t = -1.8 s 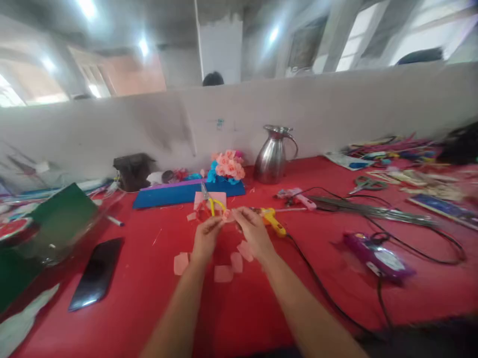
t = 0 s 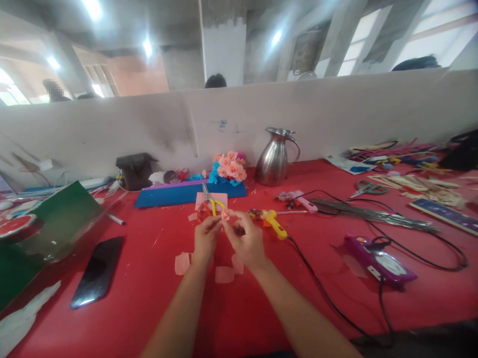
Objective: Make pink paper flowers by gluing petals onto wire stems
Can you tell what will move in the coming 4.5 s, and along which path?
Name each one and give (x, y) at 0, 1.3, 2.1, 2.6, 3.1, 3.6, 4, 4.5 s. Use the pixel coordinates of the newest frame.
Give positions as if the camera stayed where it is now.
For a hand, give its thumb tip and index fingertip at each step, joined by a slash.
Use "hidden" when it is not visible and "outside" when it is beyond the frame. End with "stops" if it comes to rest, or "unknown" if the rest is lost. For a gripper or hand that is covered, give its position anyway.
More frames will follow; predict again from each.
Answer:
right hand: (226, 225)/(228, 216) (227, 226)/(225, 221) (237, 213)/(236, 226) (239, 212)/(241, 224) (229, 222)/(230, 220) stops

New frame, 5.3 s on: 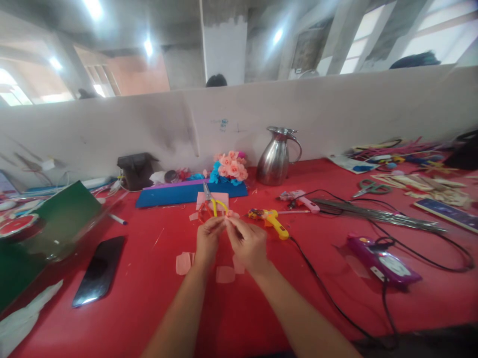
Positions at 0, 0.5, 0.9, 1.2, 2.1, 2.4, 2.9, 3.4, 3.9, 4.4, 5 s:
right hand: (229, 225)/(227, 218) (228, 226)/(226, 222) (226, 229)/(224, 226) (230, 229)/(231, 237) (237, 217)/(241, 228) (240, 213)/(240, 219) (237, 217)/(239, 223) (242, 213)/(241, 220) (243, 213)/(242, 219) (236, 214)/(236, 220) (234, 221)/(230, 215)

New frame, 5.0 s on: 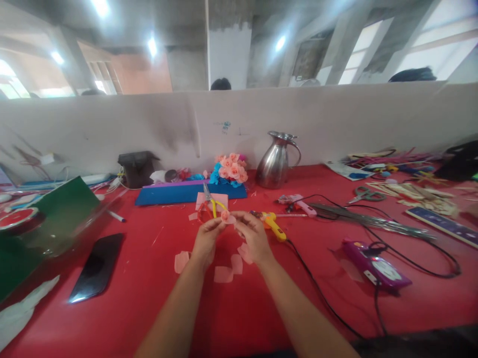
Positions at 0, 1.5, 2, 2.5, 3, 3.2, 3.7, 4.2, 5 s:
pink paper flower on wire stem: (226, 217) (217, 215) (217, 215) (209, 217) (208, 217) (208, 217) (207, 216) (207, 217) (211, 217)
pink paper petal: (237, 264) (237, 246) (228, 220) (234, 230) stops
left hand: (227, 223)/(227, 218) (226, 222)/(222, 221) (227, 221)/(225, 224) (230, 228)/(228, 228) stops
right hand: (234, 221)/(230, 216) (240, 245)/(240, 249) (236, 228)/(228, 228) (234, 225)/(234, 229) (236, 225)/(233, 226) (237, 223)/(235, 221) (237, 225)/(237, 225) stops

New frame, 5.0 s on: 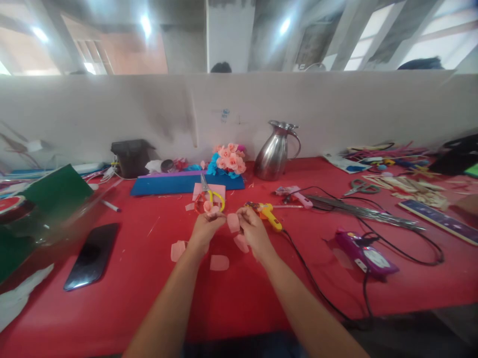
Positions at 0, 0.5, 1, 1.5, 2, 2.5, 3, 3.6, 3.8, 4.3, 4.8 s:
pink paper petal: (233, 222) (231, 219) (230, 219) (232, 220) (226, 224) (230, 220) (222, 215) (228, 220) (227, 222) (228, 219) (224, 225)
pink paper petal: hidden hidden hidden hidden hidden hidden (229, 234) (226, 250) stops
left hand: (226, 219)/(225, 220) (224, 217)/(224, 219) (223, 217)/(222, 218) (224, 219)/(225, 219) (224, 219)/(225, 217) (226, 217)/(226, 218) (217, 215)/(218, 216) (228, 213)/(228, 215) (228, 216)/(228, 217) (231, 218)/(228, 218) (220, 223)/(219, 224)
right hand: (237, 214)/(238, 216) (240, 209)/(235, 219) (230, 217)/(232, 219) (236, 213)/(236, 220) (233, 220)/(232, 223) (232, 217)/(231, 220) (227, 227)/(228, 228) (228, 219)/(231, 221) (227, 222)/(229, 222) (230, 219)/(231, 220) (267, 223)/(268, 217)

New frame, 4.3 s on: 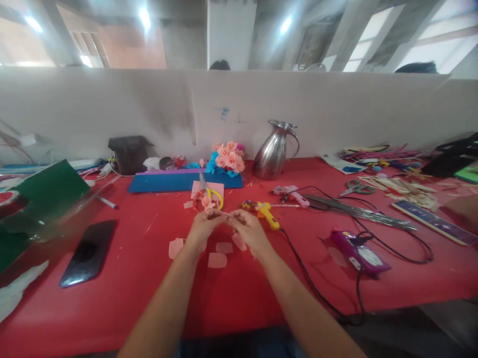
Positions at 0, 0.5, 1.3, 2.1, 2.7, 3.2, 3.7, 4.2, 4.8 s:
pink paper flower on wire stem: (207, 202) (214, 208) (210, 211) (211, 213) (211, 213) (211, 213) (214, 206) (216, 205) (217, 199)
pink paper petal: (226, 217) (222, 223) (220, 226) (219, 225) (219, 225) (220, 226) (224, 220) (223, 214) (237, 200)
yellow hot glue gun: (266, 213) (263, 211) (259, 216) (247, 222) (247, 219) (247, 216) (269, 210) (276, 212) (276, 212)
left hand: (229, 216)/(227, 216) (218, 221)/(217, 222) (213, 224)/(215, 224) (212, 226)/(215, 223) (214, 227)/(216, 224) (216, 225)/(216, 225) (221, 221)/(219, 215) (226, 221)/(221, 214) (220, 205)/(221, 212)
right hand: (228, 217)/(229, 218) (265, 222)/(266, 216) (254, 227)/(256, 226) (243, 231)/(241, 224) (243, 227)/(243, 222) (243, 224)/(244, 220) (270, 207)/(274, 209) (231, 217)/(228, 223) (240, 197)/(239, 201)

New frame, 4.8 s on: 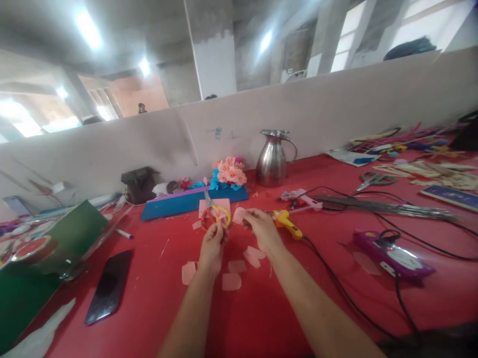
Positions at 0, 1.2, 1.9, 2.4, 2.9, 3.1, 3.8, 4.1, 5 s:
pink paper flower on wire stem: (220, 217) (226, 219) (226, 219) (225, 219) (224, 219) (224, 219) (225, 221) (227, 222) (230, 218)
pink paper petal: (240, 215) (234, 218) (232, 219) (228, 218) (226, 218) (226, 218) (226, 221) (229, 222) (232, 217)
left hand: (224, 223)/(226, 230) (230, 231)/(232, 228) (232, 231)/(233, 229) (231, 230)/(230, 227) (226, 231)/(227, 227) (225, 232)/(228, 226) (226, 231)/(231, 228) stops
right hand: (242, 212)/(243, 216) (238, 214)/(238, 218) (235, 216)/(235, 220) (236, 224)/(233, 225) (228, 225)/(228, 224) (225, 226)/(225, 225) (223, 228)/(222, 230) (223, 228)/(221, 230) (227, 223)/(226, 232)

